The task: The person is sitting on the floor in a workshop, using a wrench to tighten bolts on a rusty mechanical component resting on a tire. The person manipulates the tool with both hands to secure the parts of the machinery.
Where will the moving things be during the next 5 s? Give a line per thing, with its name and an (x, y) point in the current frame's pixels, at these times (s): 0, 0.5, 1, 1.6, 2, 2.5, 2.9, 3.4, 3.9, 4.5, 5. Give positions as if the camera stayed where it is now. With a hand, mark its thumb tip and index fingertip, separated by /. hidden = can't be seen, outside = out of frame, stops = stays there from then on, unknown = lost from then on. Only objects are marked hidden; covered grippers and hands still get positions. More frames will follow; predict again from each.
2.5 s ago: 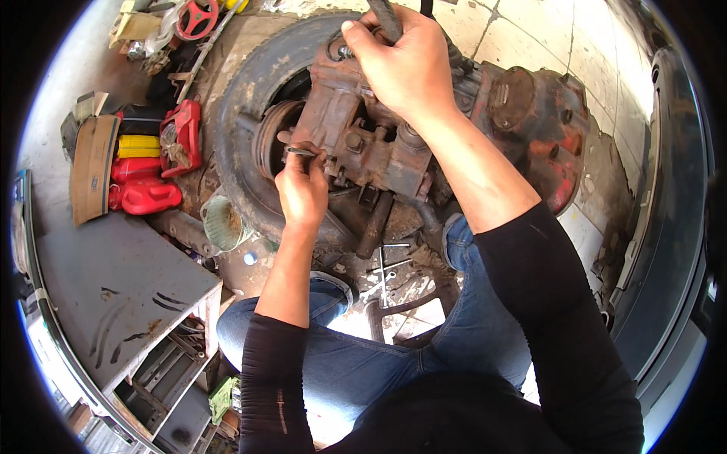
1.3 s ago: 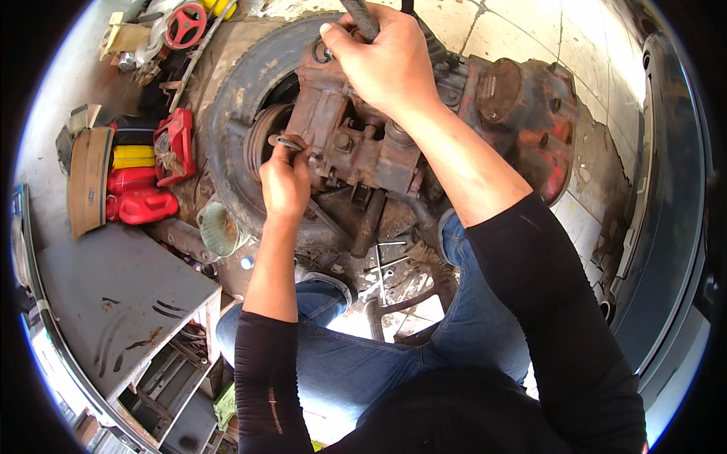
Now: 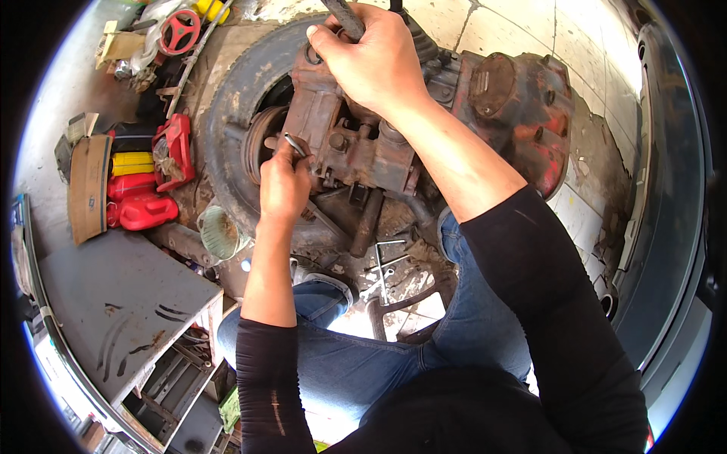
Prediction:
slim metal socket wrench: (296, 146) (289, 146) (283, 147) (271, 151) (270, 153) (287, 154) (279, 153) (284, 156) (285, 150) (298, 153) (305, 149)
left hand: (304, 158)/(302, 152) (302, 158)/(298, 153) (293, 153)/(289, 147) (287, 152)/(281, 148) (288, 150)/(281, 147) (300, 156)/(294, 151) (295, 156)/(289, 152) (298, 158)/(295, 153) (300, 156)/(296, 150) (305, 158)/(303, 149) (312, 160)/(313, 154)

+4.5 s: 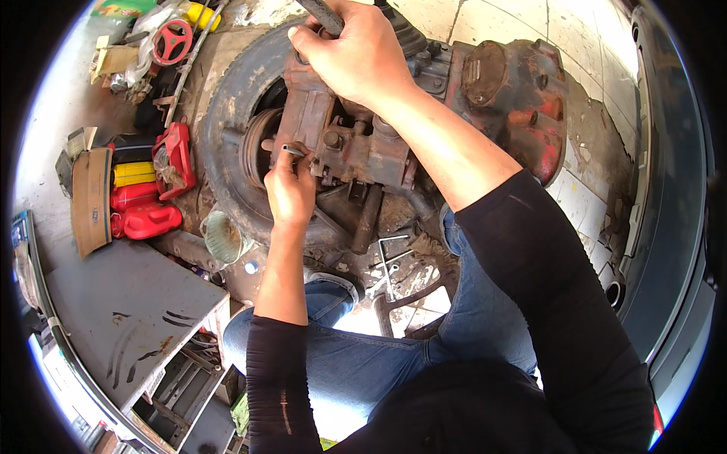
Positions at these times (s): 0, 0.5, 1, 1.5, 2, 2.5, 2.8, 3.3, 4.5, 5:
slim metal socket wrench: (296, 152) (303, 148) (297, 154) (266, 147) (272, 150) (281, 155) (276, 155) (275, 158) (319, 155) (326, 129)
left hand: (303, 157)/(301, 148) (311, 159)/(311, 153) (303, 158)/(302, 153) (287, 156)/(283, 150) (288, 152)/(284, 148) (293, 160)/(291, 157) (292, 151)/(287, 146) (292, 153)/(289, 151) (326, 155)/(333, 150) (338, 139)/(339, 132)
right hand: (297, 36)/(313, 40) (300, 38)/(314, 41) (296, 38)/(311, 40) (297, 39)/(311, 40) (296, 39)/(310, 42) (296, 39)/(312, 41) (294, 40)/(311, 44) (303, 29)/(319, 33) (290, 43)/(298, 46) (289, 41)/(303, 38)

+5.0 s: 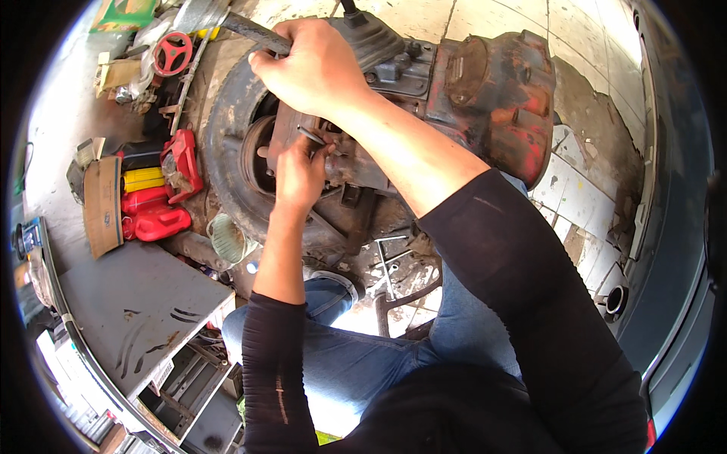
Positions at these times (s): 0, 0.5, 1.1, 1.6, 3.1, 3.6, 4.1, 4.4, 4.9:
slim metal socket wrench: (312, 136) (318, 119) (333, 128) (335, 134) (294, 120) (306, 117) (297, 114) (303, 117) hidden
left hand: (325, 145)/(325, 139) (329, 136)/(327, 127) (333, 136)/(332, 126) (333, 140)/(340, 126) (297, 117)/(290, 115) (308, 112)/(297, 111) (301, 113)/(298, 110) (310, 113)/(304, 112) (306, 99)/(303, 93)
right hand: (260, 62)/(276, 55) (267, 73)/(276, 77) (254, 71)/(268, 76) (254, 69)/(267, 77) (254, 69)/(270, 78) (271, 76)/(269, 83) (271, 77)/(268, 85) (273, 77)/(269, 84) (260, 72)/(264, 79)

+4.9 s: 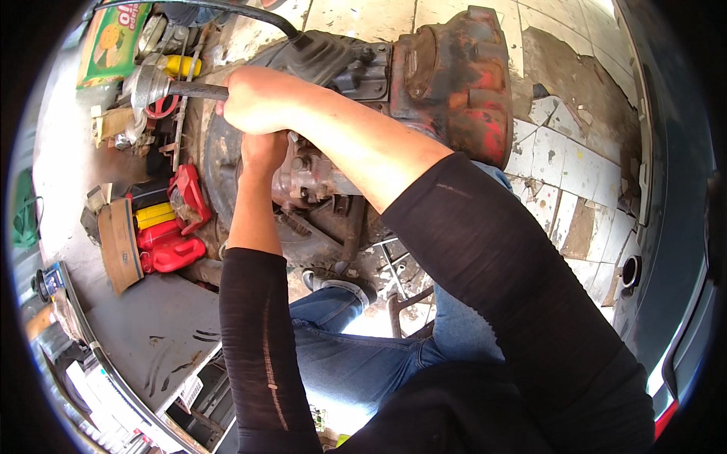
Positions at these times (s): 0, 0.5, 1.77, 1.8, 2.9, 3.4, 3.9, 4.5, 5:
left hand: (282, 121)/(279, 116) (287, 121)/(284, 115) (276, 128)/(271, 127) (277, 129)/(272, 128) (275, 132)/(267, 130) (274, 139)/(270, 132) (275, 131)/(273, 126) (273, 126)/(270, 124) (271, 136)/(266, 130)

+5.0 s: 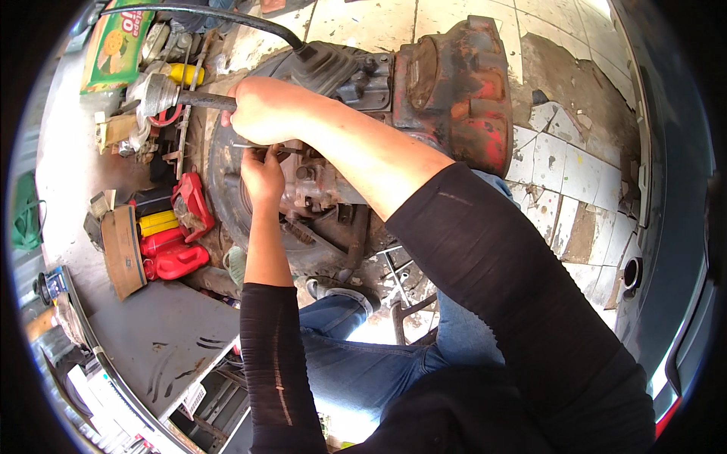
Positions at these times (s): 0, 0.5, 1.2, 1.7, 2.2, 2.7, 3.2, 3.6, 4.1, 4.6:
slim metal socket wrench: (266, 148) (267, 154) (248, 173) (263, 178) (213, 212) (230, 178) (291, 129) stops
left hand: (273, 148)/(268, 142) (267, 151)/(263, 147) (265, 166)/(259, 164) (273, 187)/(268, 184) (235, 219)/(230, 209) (245, 196)/(236, 182) (200, 217)/(188, 211) (212, 223)/(206, 222) stops
right hand: (238, 120)/(231, 128) (236, 123)/(230, 130) (231, 125)/(226, 131) (239, 120)/(235, 126) (219, 104)/(238, 58) (213, 194)/(216, 188) (285, 127)/(293, 122) (293, 125)/(294, 123) (292, 119)/(291, 119) (295, 126)/(295, 125)

